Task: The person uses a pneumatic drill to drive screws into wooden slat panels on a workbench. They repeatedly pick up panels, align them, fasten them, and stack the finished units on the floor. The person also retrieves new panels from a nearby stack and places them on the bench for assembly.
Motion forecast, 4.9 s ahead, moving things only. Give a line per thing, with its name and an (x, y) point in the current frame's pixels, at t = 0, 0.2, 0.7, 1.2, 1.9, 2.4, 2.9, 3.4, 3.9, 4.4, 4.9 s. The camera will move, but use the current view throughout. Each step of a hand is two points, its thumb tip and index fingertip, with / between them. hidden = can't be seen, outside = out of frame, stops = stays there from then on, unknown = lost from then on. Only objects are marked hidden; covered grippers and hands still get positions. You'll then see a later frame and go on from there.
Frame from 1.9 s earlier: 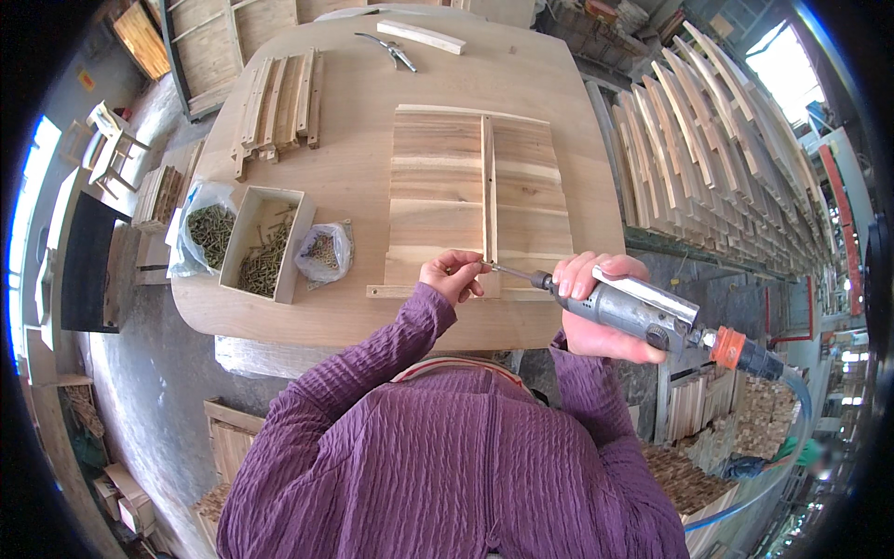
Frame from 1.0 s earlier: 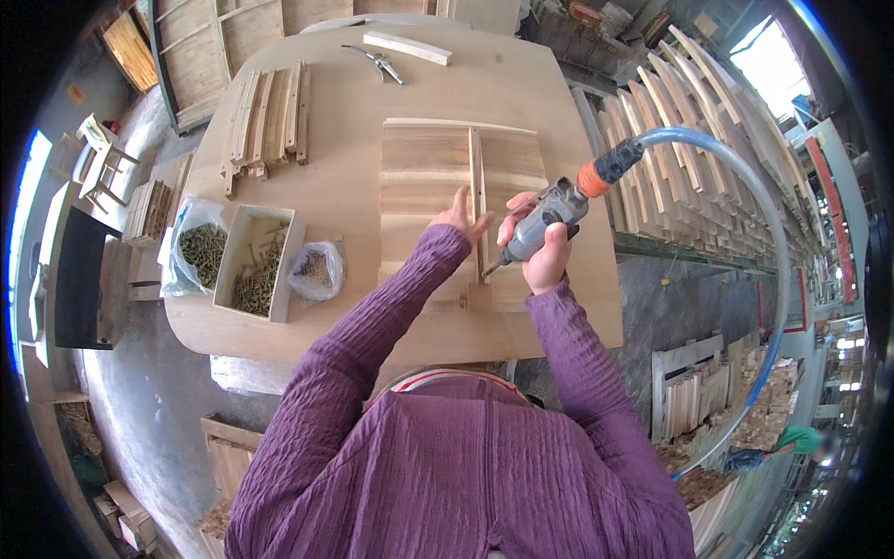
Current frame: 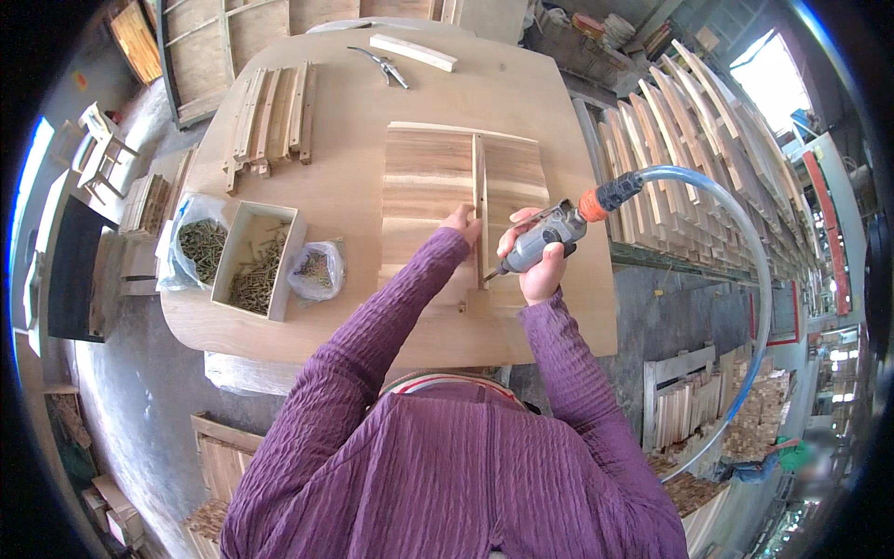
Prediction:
pneumatic drill with air hose: (548, 236) (552, 234) (610, 270) (607, 294) (677, 315) (695, 328) (681, 305) (661, 259) (622, 237) (614, 237) (598, 184)
small brass screw: hidden hidden hidden hidden hidden hidden hidden (435, 231) (483, 233) (478, 237) (515, 176)
left hand: (480, 223)/(468, 203) (456, 235)/(460, 232) (466, 263)/(469, 267) (460, 270)/(456, 284) (339, 275)/(342, 263) (321, 268)/(316, 265) (307, 249)/(303, 247) (422, 226)/(423, 225) (467, 232)/(470, 231) (468, 235)/(470, 233) (489, 217)/(492, 202)
right hand: (554, 248)/(521, 218) (557, 241)/(533, 216) (652, 303)/(579, 225) (656, 333)/(587, 250) (710, 365)/(685, 277) (714, 370)/(697, 290) (701, 343)/(676, 268) (686, 302)/(645, 220) (655, 278)/(601, 204) (646, 275)/(591, 203) (617, 205)/(572, 157)

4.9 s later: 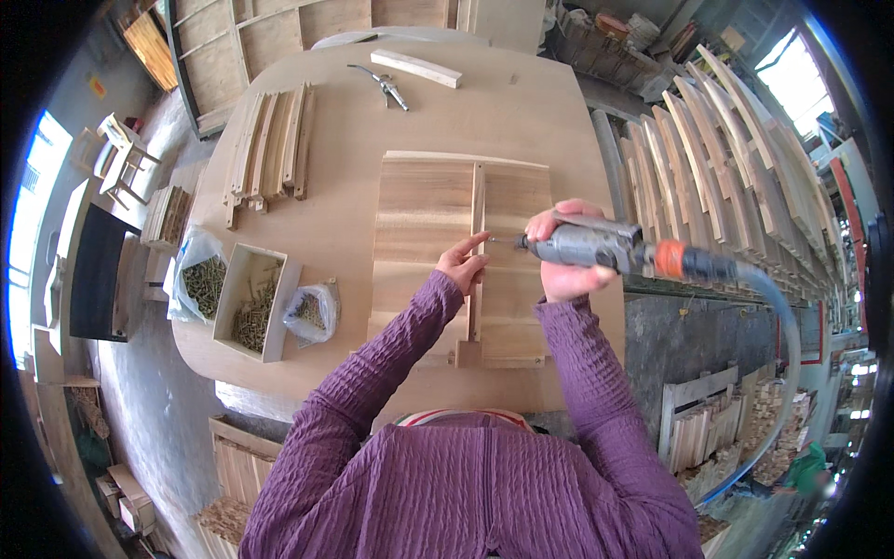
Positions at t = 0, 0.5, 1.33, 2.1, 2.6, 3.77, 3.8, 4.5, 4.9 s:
pneumatic drill with air hose: (592, 246) (545, 198) (524, 180) (512, 184) (545, 205) (550, 543) (551, 541) (638, 493) (651, 495)
left hand: (484, 260)/(489, 240) (466, 229)/(459, 206) (487, 216)/(468, 210) (462, 213)/(458, 204) (394, 313)/(403, 308) (454, 347)/(474, 355) (450, 353)/(468, 359) (354, 285)/(350, 275) (365, 282)/(360, 269)
right hand: (611, 279)/(565, 207) (549, 208)/(516, 178) (529, 193)/(496, 171) (513, 192)/(487, 171) (548, 223)/(517, 182) outside/(527, 508) outside/(530, 508) (617, 537)/(634, 446) (633, 529)/(653, 458)

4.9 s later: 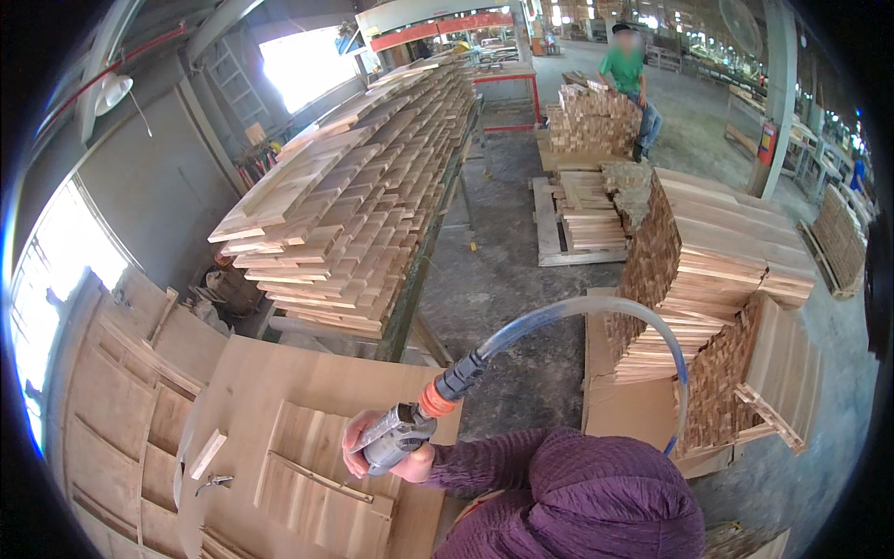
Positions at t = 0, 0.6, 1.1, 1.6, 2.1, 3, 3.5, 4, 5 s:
pneumatic drill with air hose: (394, 437) (388, 435) (338, 437) (294, 432) (274, 435) (193, 432) (189, 435) (202, 438) (268, 419)
small brass screw: hidden hidden hidden (309, 485) (309, 477) (232, 461) (231, 461) hidden hidden
left hand: (330, 555)/(322, 555) (329, 551)/(318, 552) (313, 554)/(308, 552) (303, 491)/(303, 486) (305, 482)/(306, 478) (284, 460)/(271, 449) (283, 459)/(270, 450) (311, 480)/(291, 476) (319, 476)/(313, 475)
right hand: (430, 453)/(351, 440) (422, 450)/(346, 439) (387, 453)/(318, 445) (326, 443)/(267, 430) (296, 436)/(260, 436) (201, 428)/(206, 431) (196, 431)/(203, 436) (207, 436)/(215, 440) (278, 413)/(268, 412)

